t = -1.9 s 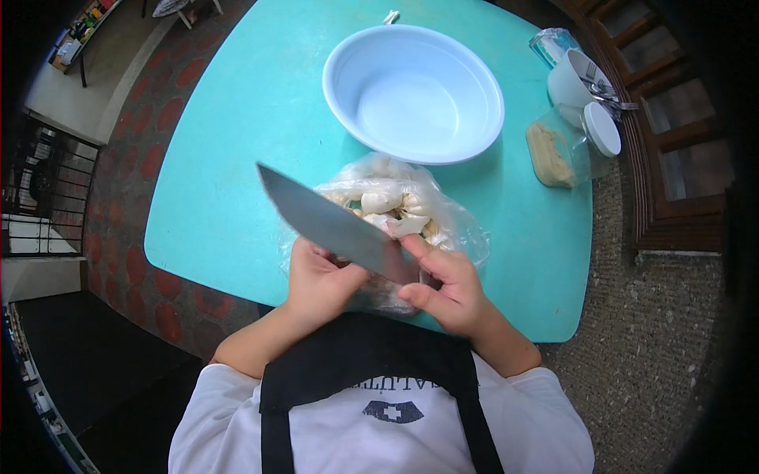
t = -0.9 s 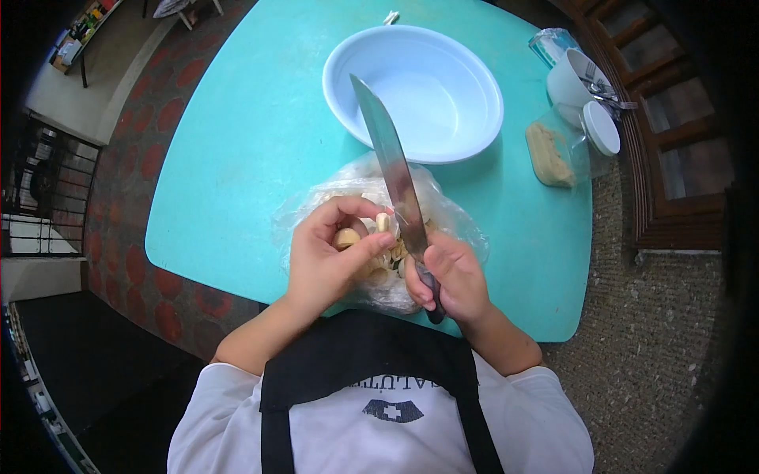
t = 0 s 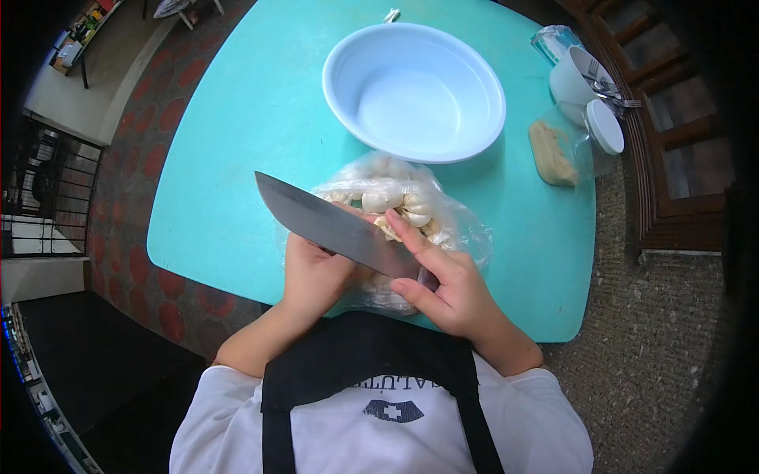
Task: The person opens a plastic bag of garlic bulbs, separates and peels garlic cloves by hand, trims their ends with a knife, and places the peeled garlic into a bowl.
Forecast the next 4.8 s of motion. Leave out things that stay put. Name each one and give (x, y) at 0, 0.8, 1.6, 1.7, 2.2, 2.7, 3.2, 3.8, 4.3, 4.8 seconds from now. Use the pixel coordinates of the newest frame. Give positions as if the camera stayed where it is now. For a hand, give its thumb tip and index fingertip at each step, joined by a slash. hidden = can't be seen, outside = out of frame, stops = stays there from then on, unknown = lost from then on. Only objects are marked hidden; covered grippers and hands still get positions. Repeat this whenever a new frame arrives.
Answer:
large kitchen knife: (350, 235) (389, 203) (360, 228) (345, 245) (348, 236) (342, 245) (340, 243) (349, 229) (395, 197) (438, 180)
small garlic clove: (387, 225) (375, 231) (375, 222) (378, 227) (376, 220) (375, 235) (377, 232) (375, 235) (373, 238) (344, 243)
left hand: (367, 241)/(371, 223) (369, 240)/(362, 228) (364, 233)/(366, 208) (368, 239)/(370, 214) (370, 247)/(369, 225) (362, 246)/(366, 227) (357, 248)/(363, 230) (364, 246)/(369, 230) (363, 236)/(367, 220) (337, 241)/(333, 231)
right hand: (398, 286)/(397, 213) (420, 262)/(401, 220) (411, 284)/(400, 217) (406, 292)/(397, 221) (401, 292)/(395, 222) (396, 296)/(390, 224) (393, 294)/(391, 220) (405, 282)/(390, 224) (438, 248)/(396, 232) (476, 230)/(423, 217)

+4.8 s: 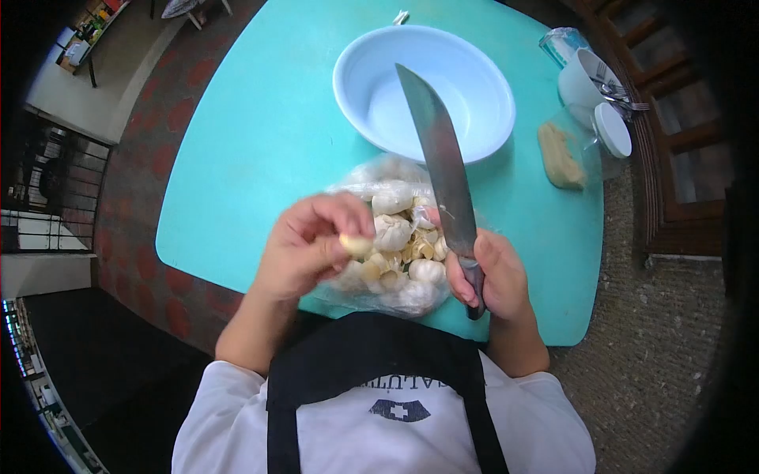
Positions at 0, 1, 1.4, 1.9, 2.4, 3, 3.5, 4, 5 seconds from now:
large kitchen knife: (448, 184) (425, 190) (393, 204) (355, 246) (358, 237) (381, 201) (394, 209) (439, 183) (388, 204)
small garlic clove: (355, 244) (438, 90) stops
plump garlic clove: hidden (345, 232) (371, 235) (389, 236) (399, 242) (390, 223) (384, 237) (368, 229) (372, 219)
left hand: (348, 243)/(345, 232) (363, 244)/(356, 225) (380, 240)/(393, 224) (375, 261)/(382, 240) (380, 267)/(388, 248) (381, 236)/(378, 212) (384, 247)/(387, 223) (358, 227)/(373, 214) (364, 220)/(372, 201)
right hand: (485, 234)/(432, 220) (459, 235)/(439, 193) (439, 271)/(416, 220) (406, 297)/(401, 226) (411, 291)/(402, 232) (427, 272)/(409, 230) (447, 265)/(414, 288) (472, 235)/(426, 218) (427, 257)/(414, 230)

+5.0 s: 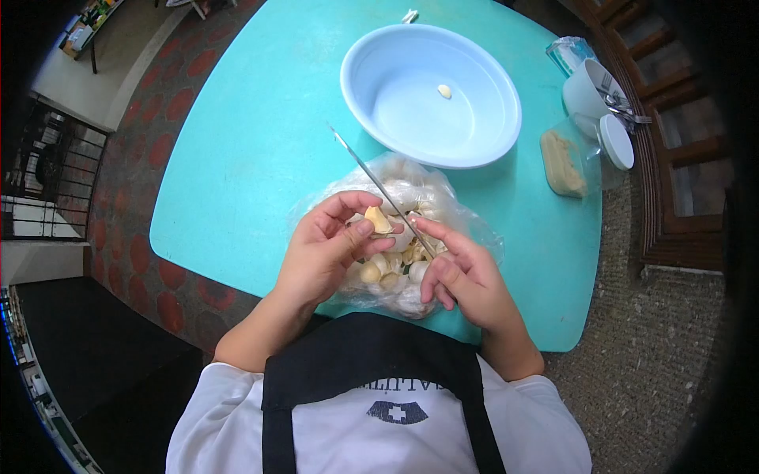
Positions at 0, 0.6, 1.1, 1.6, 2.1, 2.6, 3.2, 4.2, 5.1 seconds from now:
large kitchen knife: (394, 204) (411, 194) (403, 208) (441, 202) (421, 171) (377, 204) (377, 203) (367, 212) (377, 199)
plump garlic clove: (377, 219) (361, 175) (339, 199) (305, 238) (407, 183) (416, 200) stops
clear plastic bag of garlic bulbs: (398, 235) (390, 234) (383, 236) (392, 240) stops
left hand: (370, 220)/(378, 200) (366, 178)/(371, 166) (288, 274)/(341, 240) (320, 254)/(326, 190) (403, 186)/(427, 154) (412, 205)/(404, 181) (413, 207)/(400, 190) (409, 213)/(393, 193) (412, 213)/(396, 195)
right hand: (432, 260)/(418, 232) (441, 253)/(437, 202) (458, 269)/(426, 225) (483, 263)/(432, 218) (453, 255)/(448, 184) (425, 274)/(442, 191) (426, 272)/(432, 196) (421, 273)/(428, 199) (425, 267)/(427, 194)

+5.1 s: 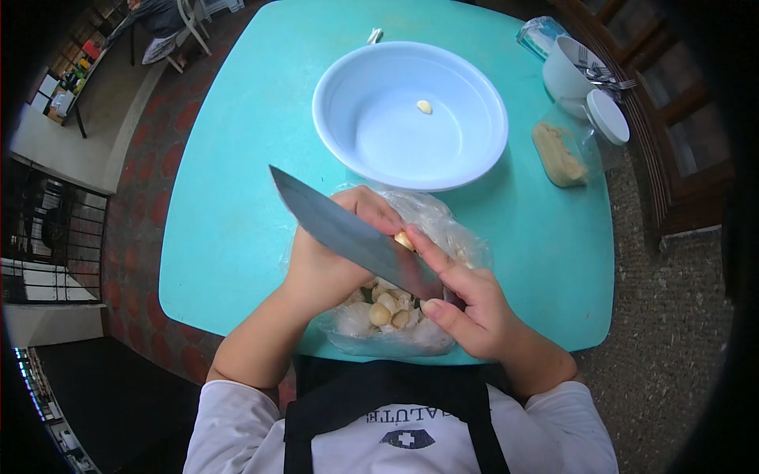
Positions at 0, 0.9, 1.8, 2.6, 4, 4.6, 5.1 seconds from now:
large kitchen knife: (365, 244) (369, 240) (460, 195) (401, 221) (408, 201) (388, 250) (366, 274)
plump garlic clove: (404, 241) (404, 237) (400, 222) (417, 225) (401, 226) (366, 193) (385, 210)
left hand: (406, 251)/(385, 236) (406, 255)/(391, 230) (388, 232)/(392, 202) (404, 247)/(400, 204) (398, 235)/(398, 207) (357, 199)/(368, 168) (371, 215)/(379, 184)
right hand: (428, 306)/(418, 228) (431, 304)/(418, 233) (501, 247)/(440, 239) (444, 301)/(437, 221) (453, 276)/(427, 230) (450, 303)/(427, 241) (435, 320)/(404, 264)

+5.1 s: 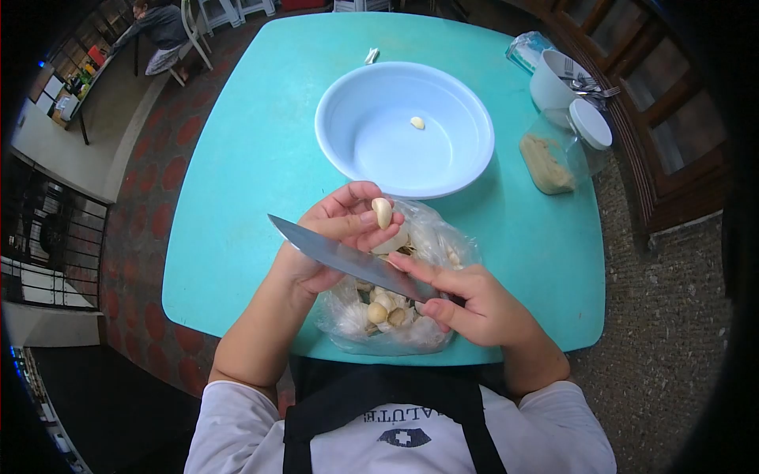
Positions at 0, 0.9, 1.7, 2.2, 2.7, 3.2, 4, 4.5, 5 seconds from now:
large kitchen knife: (365, 268) (361, 283) (357, 291) (362, 271) (369, 254) (421, 193) (372, 246) (372, 244) (472, 183)
plump garlic clove: (382, 212) (398, 233) (396, 226) (403, 237) (399, 229) (396, 242) (404, 225) stops
left hand: (369, 216)/(376, 189) (392, 247)/(394, 218) (378, 223)/(399, 205) (391, 230)/(405, 219) (387, 228)/(393, 217) (383, 234)/(397, 219) (383, 231)/(394, 206) (381, 226)/(392, 208) (383, 230)/(396, 194)
right hand: (428, 309)/(398, 258) (421, 324)/(424, 231) (415, 328)/(423, 228) (417, 317)/(421, 234) (420, 300)/(416, 230) (455, 269)/(434, 222) (422, 299)/(426, 219) (420, 296)/(423, 221) (497, 245)/(455, 205)

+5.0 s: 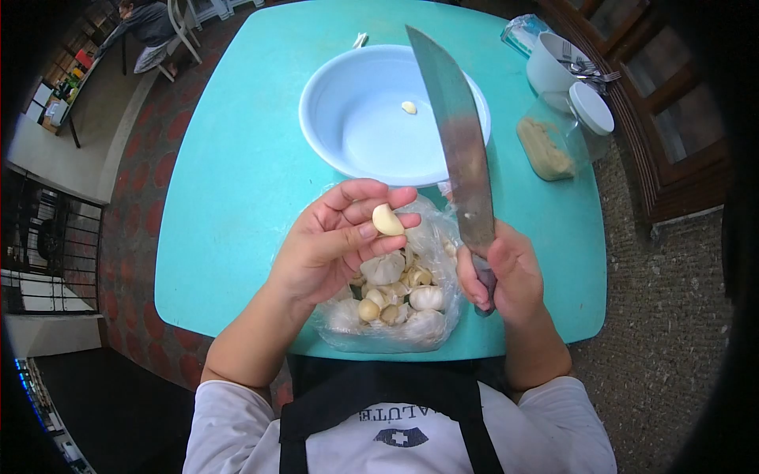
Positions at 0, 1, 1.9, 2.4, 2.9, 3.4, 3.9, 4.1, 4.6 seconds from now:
large kitchen knife: (467, 172) (420, 210) (432, 226) (421, 198) (441, 190) (440, 175) (457, 164) (464, 160) (461, 153)
plump garlic clove: (387, 219) (448, 145) stops
left hand: (370, 225)/(383, 185) (330, 270)/(346, 261) (411, 311)/(404, 276) (328, 338)/(323, 299) (353, 277)/(364, 260) (432, 268)/(437, 251) (434, 260)/(437, 247) (436, 268)/(440, 249) (440, 273)/(456, 240)
right hand: (495, 240)/(449, 195) (477, 263)/(442, 224) (463, 259)/(424, 238) (461, 255)/(436, 219) (477, 245)/(460, 204) (476, 240)/(472, 194) unknown

